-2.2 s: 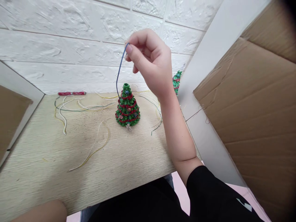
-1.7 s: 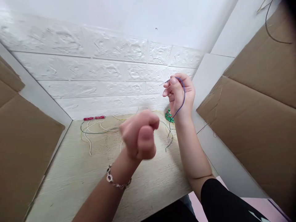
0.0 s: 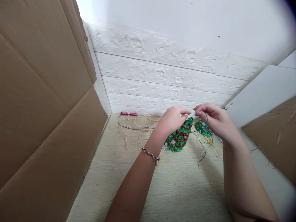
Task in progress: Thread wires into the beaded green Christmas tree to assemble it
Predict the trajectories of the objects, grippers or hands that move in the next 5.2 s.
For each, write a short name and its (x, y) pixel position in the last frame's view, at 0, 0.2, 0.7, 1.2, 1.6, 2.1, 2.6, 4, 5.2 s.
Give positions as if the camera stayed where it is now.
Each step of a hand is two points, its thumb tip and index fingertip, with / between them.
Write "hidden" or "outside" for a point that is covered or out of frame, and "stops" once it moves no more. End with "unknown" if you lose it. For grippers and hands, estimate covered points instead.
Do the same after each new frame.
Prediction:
blue wire: (206, 117) (205, 117) (206, 115) (201, 119) (196, 116) (192, 114) (188, 112) (198, 110) hidden
silver star topper: (166, 148) (166, 148) (166, 148) (166, 148) (166, 148) (156, 146) (146, 144) (173, 128) (183, 111)
left hand: (186, 116)/(192, 114) (185, 115)/(193, 112) (189, 118)/(193, 119) (191, 116)/(193, 116) (199, 120)/(198, 132) (193, 112)/(188, 123) (193, 113)/(186, 120) (204, 108)/(202, 96) (202, 98)/(204, 92)
right hand: (196, 112)/(195, 113) (195, 112)/(194, 114) (202, 112)/(198, 113) (199, 113)/(195, 116) (197, 117)/(194, 120) (198, 114)/(193, 112) (194, 113)/(194, 117) (197, 113)/(195, 102) (208, 108)/(205, 101)

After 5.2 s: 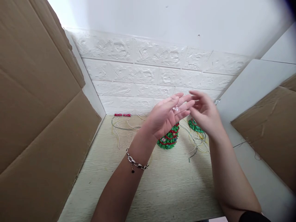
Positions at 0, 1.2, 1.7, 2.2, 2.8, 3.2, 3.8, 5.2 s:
green wire: (124, 129) (124, 129) (124, 129) (124, 129) (124, 129) (124, 129) (125, 128) (229, 132)
white wire: (133, 126) (133, 126) (133, 126) (133, 126) (133, 126) (133, 126) hidden (213, 132)
left hand: (180, 98)/(184, 91) (171, 114)/(179, 110) (169, 116)/(177, 114) (171, 119)/(174, 123) (143, 117)/(148, 117) unknown
right hand: (188, 106)/(187, 99) (180, 100)/(182, 109) (175, 106)/(179, 113) (176, 111)/(178, 116) (174, 111)/(177, 116) (174, 111)/(175, 116) (173, 112)/(172, 116) (197, 78)/(189, 103)

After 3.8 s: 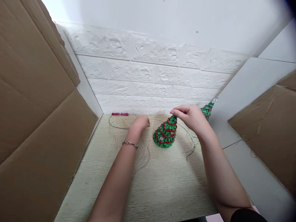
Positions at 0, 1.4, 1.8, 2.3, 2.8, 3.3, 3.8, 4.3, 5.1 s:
beaded green Christmas tree: (166, 133) (166, 133) (166, 133) (166, 133) (166, 133) (166, 133) (166, 133) (167, 132) (161, 113)
silver star topper: hidden (177, 110) (177, 110) (177, 110) (177, 110) (177, 110) (177, 110) (172, 110) (180, 96)
white wire: hidden (202, 130) (203, 123) (181, 123) (182, 119) (186, 113) (186, 124) (188, 123) (184, 122)
right hand: (170, 111)/(170, 115) (195, 76)/(186, 102) (197, 122)/(207, 126) (200, 113)/(202, 125) (192, 119)/(190, 123) (190, 112)/(186, 115) (187, 118)/(185, 122) (197, 112)/(195, 116) (196, 107)/(190, 110)

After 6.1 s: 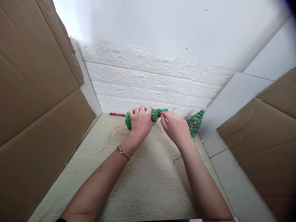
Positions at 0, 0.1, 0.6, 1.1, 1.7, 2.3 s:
silver star topper: (172, 110) (171, 109) (169, 107) (166, 104) (170, 107) (171, 108)
right hand: (163, 116)/(160, 117) (163, 116)/(159, 117) (162, 115)/(160, 111) (160, 117)/(159, 113) (161, 119)/(161, 112) (161, 121)/(161, 110)

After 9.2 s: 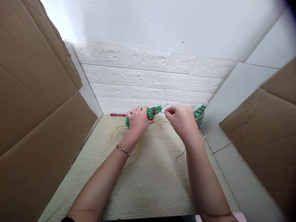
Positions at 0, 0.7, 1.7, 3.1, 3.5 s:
beaded green Christmas tree: (143, 116) (142, 118) (142, 117) (161, 120) (151, 114)
silver star topper: (166, 105) hidden (167, 103) (165, 91) (160, 88)
left hand: (152, 120)/(146, 111) (152, 120)/(146, 113) (153, 120)/(147, 112) (169, 127)/(163, 106) (159, 118)/(151, 103)
right hand: (169, 113)/(164, 116) (160, 119)/(158, 114) (158, 110)/(156, 109) (161, 105)/(160, 104) (174, 102)/(174, 99)

